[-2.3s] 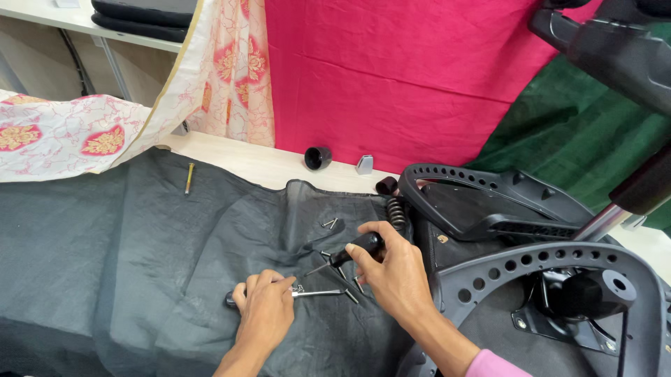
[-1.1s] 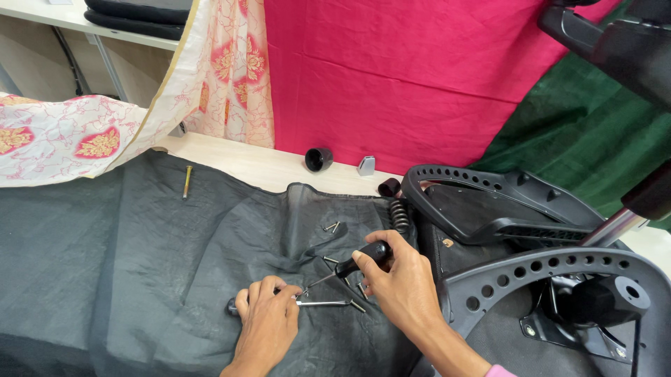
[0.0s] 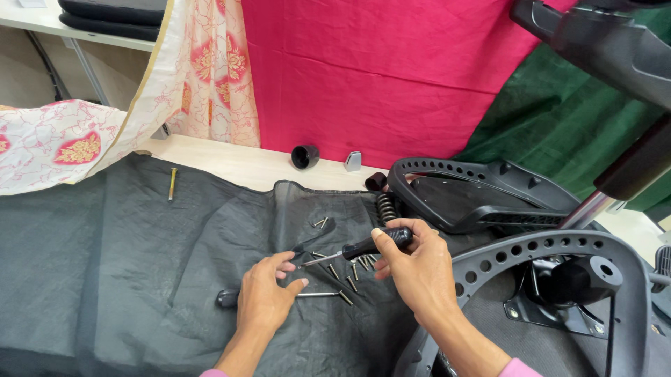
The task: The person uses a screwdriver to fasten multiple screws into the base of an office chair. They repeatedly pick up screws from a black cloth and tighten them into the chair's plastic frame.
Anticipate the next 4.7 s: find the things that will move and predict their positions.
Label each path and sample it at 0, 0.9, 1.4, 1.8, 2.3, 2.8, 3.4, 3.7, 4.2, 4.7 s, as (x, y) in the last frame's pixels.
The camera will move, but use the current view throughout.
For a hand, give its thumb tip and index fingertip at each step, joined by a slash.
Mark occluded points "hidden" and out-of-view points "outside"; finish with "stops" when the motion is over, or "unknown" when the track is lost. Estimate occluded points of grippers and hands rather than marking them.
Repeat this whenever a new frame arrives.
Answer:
black-handled screwdriver: (359, 249) (413, 237) (414, 239) (415, 238) (411, 238) (421, 240) (439, 245) (483, 260) (565, 291) (663, 345)
small metal screw: (298, 266) (334, 237) (335, 237) (336, 226) (333, 225) (342, 226) (353, 228) (392, 240) (424, 245) (467, 277)
left hand: (302, 285)/(289, 256) (323, 245)/(324, 242) (334, 237)/(336, 233) (334, 228)/(335, 224) (332, 226)/(333, 221) (339, 227)/(341, 222) (349, 227)/(354, 230) (386, 239)/(389, 237) (421, 248)/(417, 241) (470, 279)/(462, 268)
right hand: (376, 234)/(386, 229) (446, 226)/(451, 224) (447, 229)/(452, 225) (456, 227)/(456, 232) (448, 228)/(449, 235) (461, 232)/(461, 241) (481, 237)/(480, 245) (530, 254)/(528, 260) (627, 295)/(614, 292) outside

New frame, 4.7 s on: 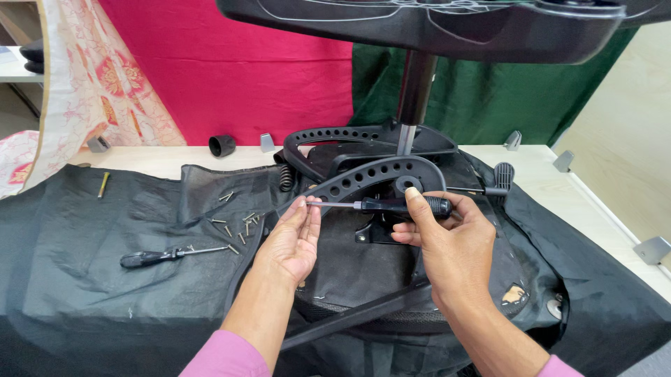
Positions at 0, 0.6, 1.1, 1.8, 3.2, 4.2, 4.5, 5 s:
black-handled screwdriver: (377, 206) (394, 213) (395, 227) (427, 220) (474, 241) (476, 282) stops
small metal screw: (305, 203) (331, 218) (338, 233) (356, 223) (393, 275) (429, 288) stops
left hand: (303, 203)/(304, 198) (327, 220)/(332, 219) (331, 234)/(339, 232) (349, 223)/(355, 222) (391, 275)/(392, 269) (426, 291)/(426, 278) stops
right hand: (412, 192)/(421, 197) (430, 203)/(443, 210) (426, 217)/(442, 223) (462, 203)/(467, 209) (497, 217)/(517, 211) (485, 286)/(512, 267) (480, 283)/(507, 264) (480, 280)/(509, 266)

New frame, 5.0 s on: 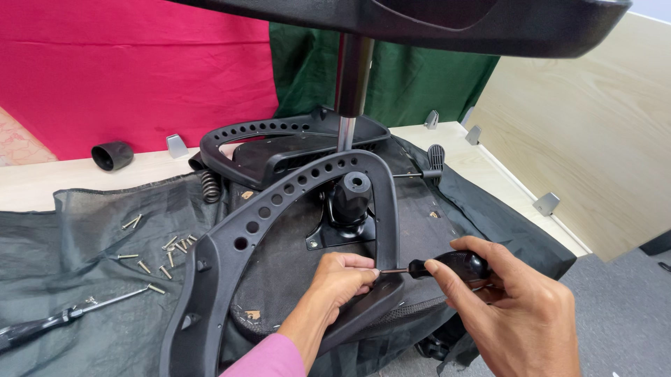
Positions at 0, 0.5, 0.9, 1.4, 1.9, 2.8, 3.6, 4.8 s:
black-handled screwdriver: (429, 268) (428, 267) (423, 266) (419, 259) (412, 261) (407, 273) (410, 282) (403, 280)
right hand: (433, 268)/(456, 248) (436, 271)/(456, 247) (429, 269)/(451, 244) (423, 265)/(432, 233) (447, 279)/(414, 241) (451, 308)/(411, 248) (426, 291)/(464, 323) (396, 291)/(424, 278)

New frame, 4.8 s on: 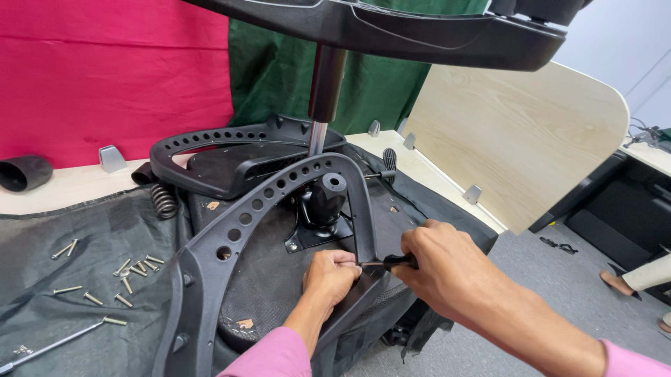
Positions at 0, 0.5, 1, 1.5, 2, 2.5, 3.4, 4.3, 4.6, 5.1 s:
black-handled screwdriver: (398, 263) (399, 259) (403, 267) (401, 266) (401, 266) (397, 269) (407, 274) (224, 229) (120, 284) (101, 286)
left hand: (359, 271)/(357, 261) (362, 272)/(356, 260) (361, 273)/(358, 263) (360, 272)/(357, 262) (360, 271)/(357, 261) (358, 272)/(357, 262) (363, 272)/(361, 262) (221, 264)/(224, 258) (26, 349)/(31, 344) (27, 333)/(7, 342)
right hand: (395, 273)/(415, 259) (394, 261)/(417, 256) (409, 248)/(439, 269) (402, 255)/(435, 253) (400, 294)/(413, 258) (396, 286)/(396, 261) (405, 260)/(409, 272) (234, 230)/(235, 217) (126, 285)/(134, 266) (99, 284)/(119, 269)

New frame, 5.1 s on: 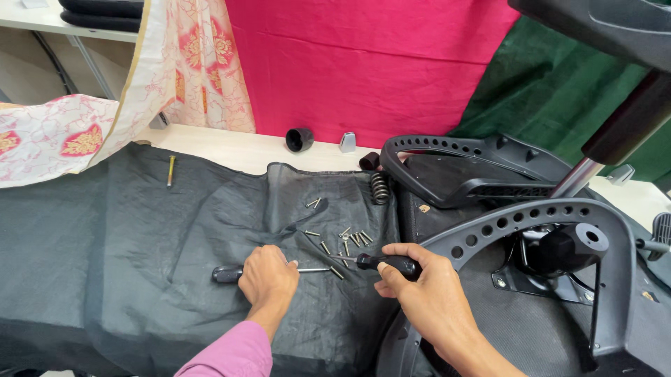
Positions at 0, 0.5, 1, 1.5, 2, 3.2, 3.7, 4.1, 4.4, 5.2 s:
black-handled screwdriver: (373, 263) (375, 260) (481, 238) (571, 251) (592, 255) outside outside outside outside outside
small metal screw: hidden (300, 251) (387, 218) (459, 218) (473, 221) (558, 295) (602, 304) stops
left hand: (292, 263)/(282, 264) (300, 251)/(293, 254) (380, 216)/(389, 220) (452, 218)/(457, 221) (469, 217)/(473, 218) (561, 298)/(549, 291) (608, 311)/(598, 303) (605, 306)/(595, 301) (602, 299)/(599, 299) (608, 310)/(600, 301)
right hand: (378, 262)/(384, 252) (387, 252)/(389, 248) (536, 227)/(521, 233) (643, 245)/(616, 250) (670, 239)/(630, 262) outside outside outside outside outside

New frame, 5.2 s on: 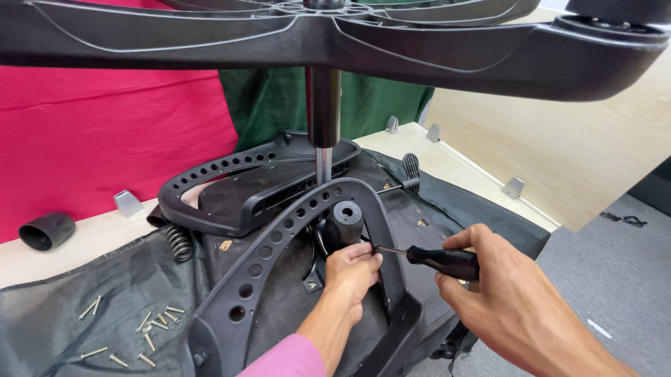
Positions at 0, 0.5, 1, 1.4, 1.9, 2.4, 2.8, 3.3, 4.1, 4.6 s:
black-handled screwdriver: (426, 258) (416, 266) (416, 291) (402, 289) (403, 287) (400, 284) (400, 282) (400, 282) (395, 275) (396, 276)
left hand: (381, 254)/(378, 247) (383, 256)/(374, 245) (385, 250)/(384, 244) (383, 247)/(386, 245) (381, 251)/(384, 245) (383, 252)/(386, 244) (384, 251)/(385, 244) (380, 246)/(386, 243) (392, 262)/(384, 247) (395, 260)/(388, 246)
right hand: (438, 278)/(455, 257) (419, 270)/(432, 260) (417, 325)/(444, 303) (394, 304)/(417, 296) (398, 308)/(423, 305) (395, 304)/(418, 296) (391, 299)/(415, 291) (393, 302)/(415, 295) (392, 291)/(417, 273) (398, 293)/(414, 268)

